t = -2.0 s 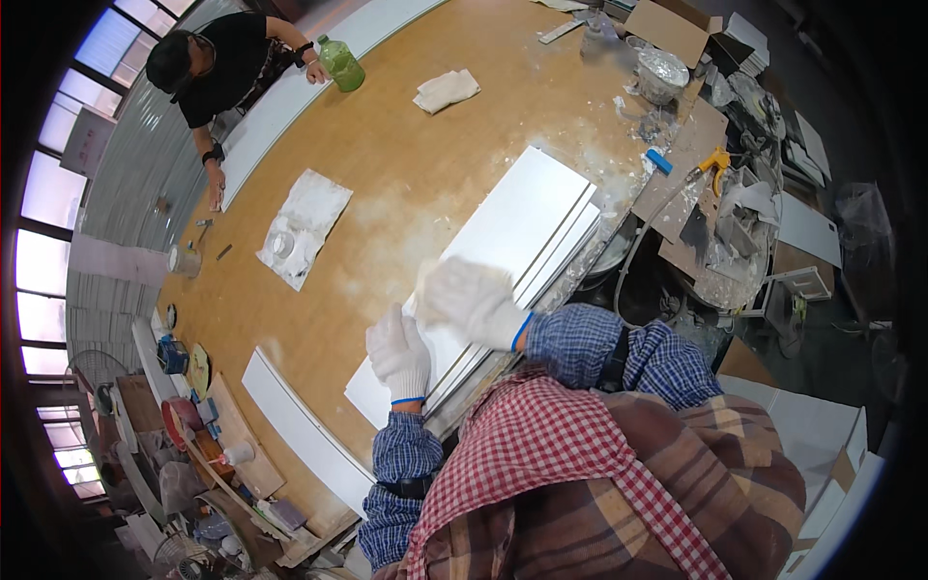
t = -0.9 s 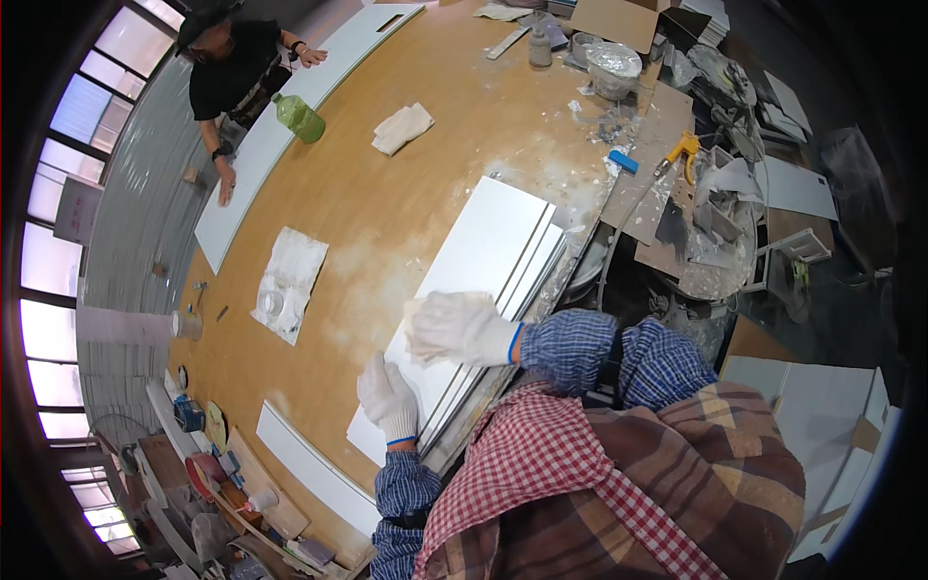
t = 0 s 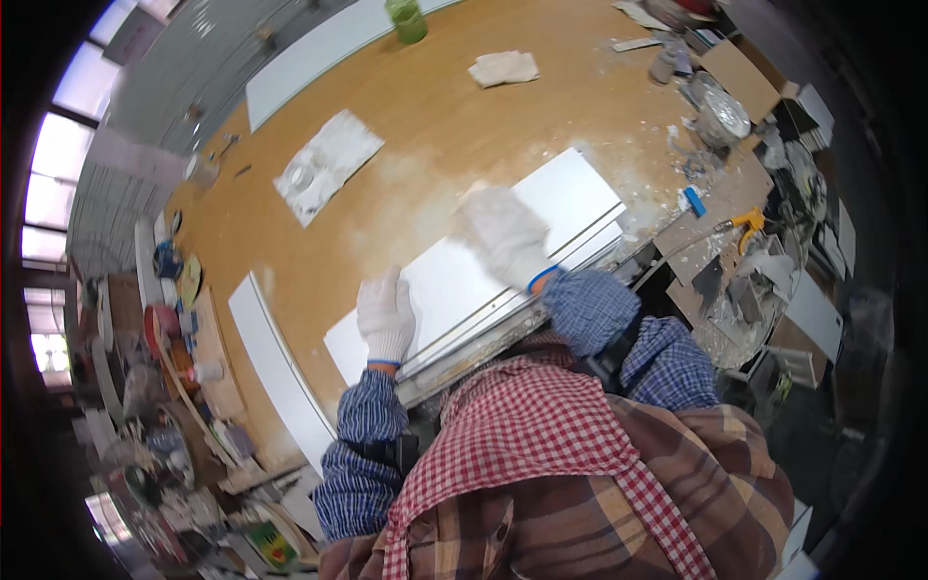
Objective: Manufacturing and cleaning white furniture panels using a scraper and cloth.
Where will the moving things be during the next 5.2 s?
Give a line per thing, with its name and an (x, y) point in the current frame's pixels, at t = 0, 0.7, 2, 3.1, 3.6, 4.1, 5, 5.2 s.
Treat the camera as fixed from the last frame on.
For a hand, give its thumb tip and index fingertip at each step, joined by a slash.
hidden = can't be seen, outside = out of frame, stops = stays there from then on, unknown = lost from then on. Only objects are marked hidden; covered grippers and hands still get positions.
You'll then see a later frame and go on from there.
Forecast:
cream wiping cloth: (483, 217) (425, 287) (654, 227) (372, 350) (441, 377) (483, 363) (384, 353) (382, 353)
white grooved furniture panel: (471, 273) (498, 271) (502, 288) (502, 296) (495, 285) (495, 288) (489, 295) (494, 285)
left hand: (400, 287)/(392, 270) (380, 340)/(360, 323) (361, 381)/(346, 366) (640, 268)/(635, 251) (637, 266)/(636, 249) (645, 263)/(645, 242) (624, 271)/(622, 256) (615, 297)/(612, 277)
right hand: (467, 229)/(467, 209) (425, 298)/(425, 285) (648, 203)/(645, 196) (404, 346)/(375, 352) (478, 360)/(449, 376) (519, 353)/(489, 365) (420, 358)/(389, 355) (410, 354)/(383, 350)

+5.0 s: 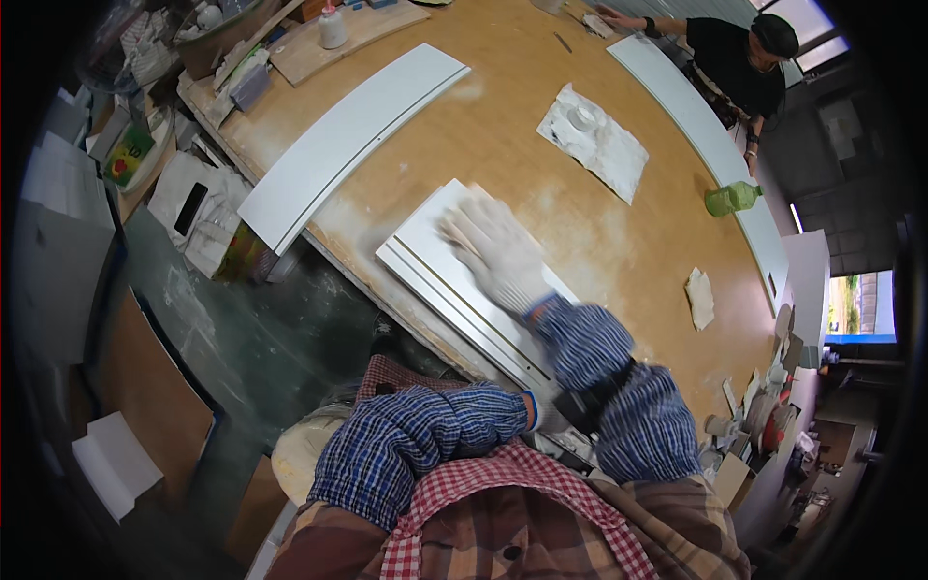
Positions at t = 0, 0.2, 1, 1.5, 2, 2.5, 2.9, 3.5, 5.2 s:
cream wiping cloth: (467, 217) (462, 214) (458, 155) (546, 246) (651, 339) (662, 403) (651, 424) stops
white grooved furniture panel: (500, 297) (507, 299) (543, 301) (539, 295) (570, 304) (581, 322) (573, 314) (557, 317) (551, 312)
small metal scraper blade: hidden hidden hidden hidden hidden hidden (650, 451) (664, 455) (567, 262)
left hand: (572, 410)/(583, 404) (546, 413)/(558, 402) (416, 211)/(418, 186) (418, 196)/(426, 172) (432, 187)/(436, 157) (428, 185)/(433, 158) (424, 177)/(429, 152) (410, 197)/(415, 165) (438, 231)/(442, 196)
right hand: (458, 255)/(453, 220) (458, 242)/(455, 212) (439, 183)/(450, 164) (526, 254)/(534, 247) (624, 335)/(643, 325) (646, 417)/(660, 410) (658, 453)/(659, 451) (661, 460)/(662, 458) (539, 256)/(555, 254)

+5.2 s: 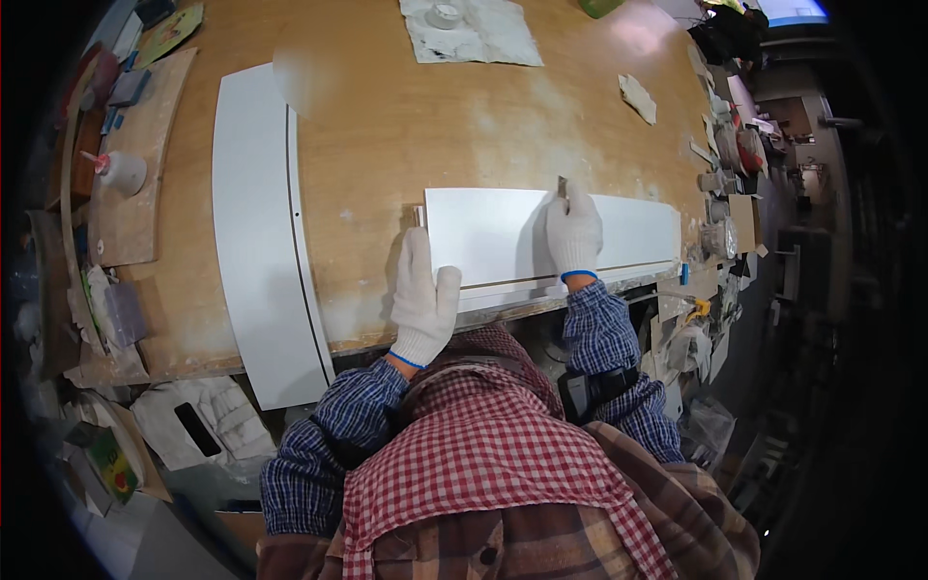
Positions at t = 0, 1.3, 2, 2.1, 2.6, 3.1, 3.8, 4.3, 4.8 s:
white grooved furniture panel: (580, 236) (539, 236) (577, 258) (577, 258) (577, 258) (544, 255) (477, 302) (477, 298) (468, 274)
small metal scraper blade: (563, 186) (687, 194) (397, 260) (390, 361) (483, 263) (686, 256) hidden hidden hidden
left hand: (453, 272)/(415, 232) (346, 289)/(319, 252) (359, 364)/(323, 317) (338, 363)/(306, 321) (441, 255)/(416, 208) (436, 259)/(436, 218) (371, 401)/(377, 385) (256, 308)/(244, 286) (245, 305)/(250, 283)
right hand: (536, 201)/(544, 183) (687, 205)/(692, 194) (427, 304)/(416, 288) (424, 370)/(411, 362) (500, 283)/(495, 272) (686, 264)/(690, 258) (696, 326)/(699, 323) (649, 307)/(663, 285) (588, 331)/(605, 308)

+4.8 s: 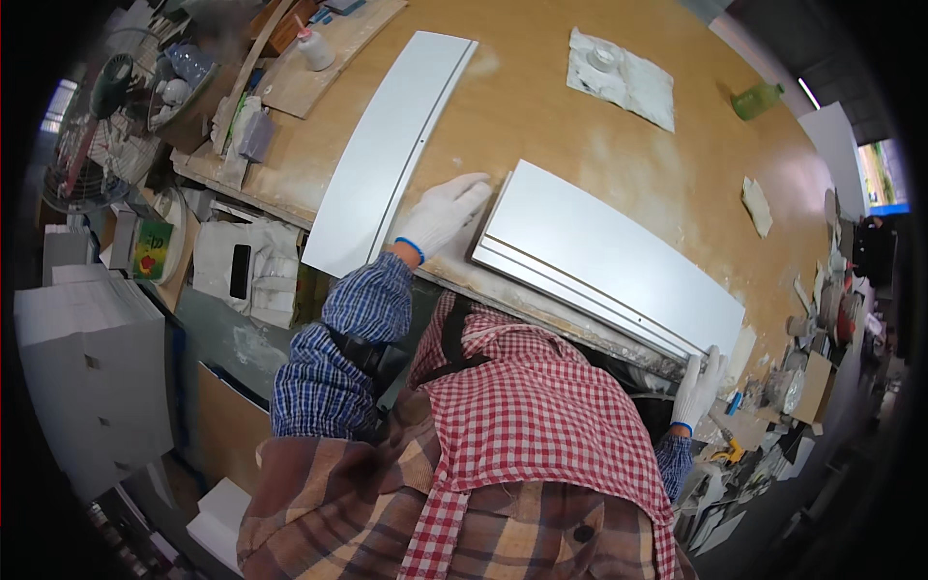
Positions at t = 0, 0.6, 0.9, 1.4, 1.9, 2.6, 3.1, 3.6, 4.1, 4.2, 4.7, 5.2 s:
white grooved furniture panel: (631, 268) (667, 234) (690, 240) (739, 270) (818, 216) (797, 173) (801, 176) (796, 182) (801, 186) (801, 186) (798, 180) (801, 170)
blue rectangular block tool: (735, 403) (735, 403) (735, 403) (735, 403) (780, 366) (800, 346) (819, 321) (807, 317) (806, 317) (807, 317) (804, 313) (811, 311)
left hand: (480, 185)/(480, 178) (572, 153)/(565, 135) (620, 164)/(604, 151) (676, 207)/(652, 203) (785, 260)/(759, 228) (769, 217)/(761, 209) (776, 222)/(766, 207) (772, 229)/(760, 209) (779, 234)/(764, 212) (779, 234)/(764, 212) (774, 228)/(763, 212) (775, 219)/(767, 211)
right hand: (696, 359)/(714, 349) (701, 302)/(702, 304) (672, 284)/(650, 287) (727, 289)/(708, 285) (791, 328)/(793, 326) (772, 347)/(775, 343) (799, 328)/(804, 316) (800, 321)/(810, 312) (803, 318)/(813, 311) (805, 317)/(814, 311) stops

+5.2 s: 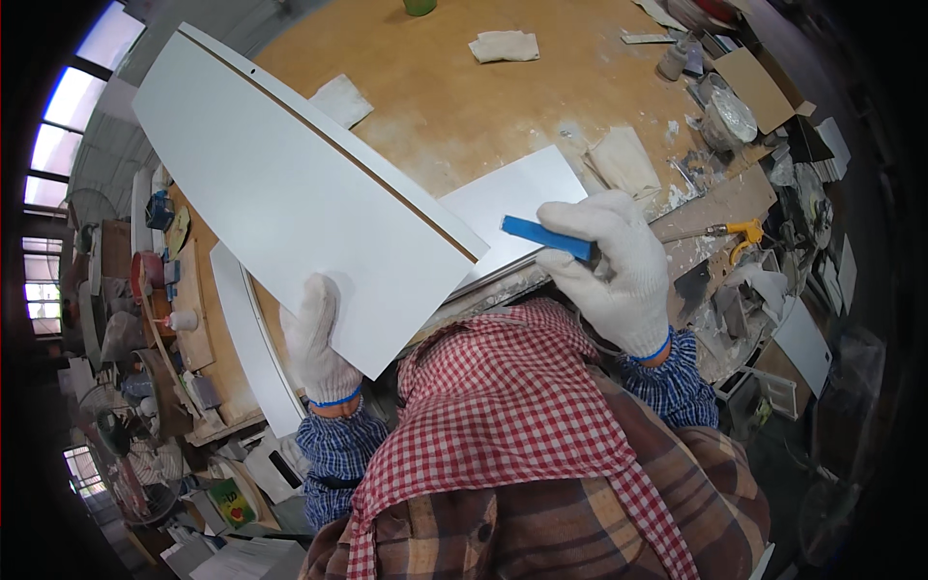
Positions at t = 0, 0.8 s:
white grooved furniture panel: (278, 177) (258, 179)
blue rectangular block tool: (548, 238) (678, 96)
right hand: (548, 256)/(549, 215) (678, 101)/(678, 78)

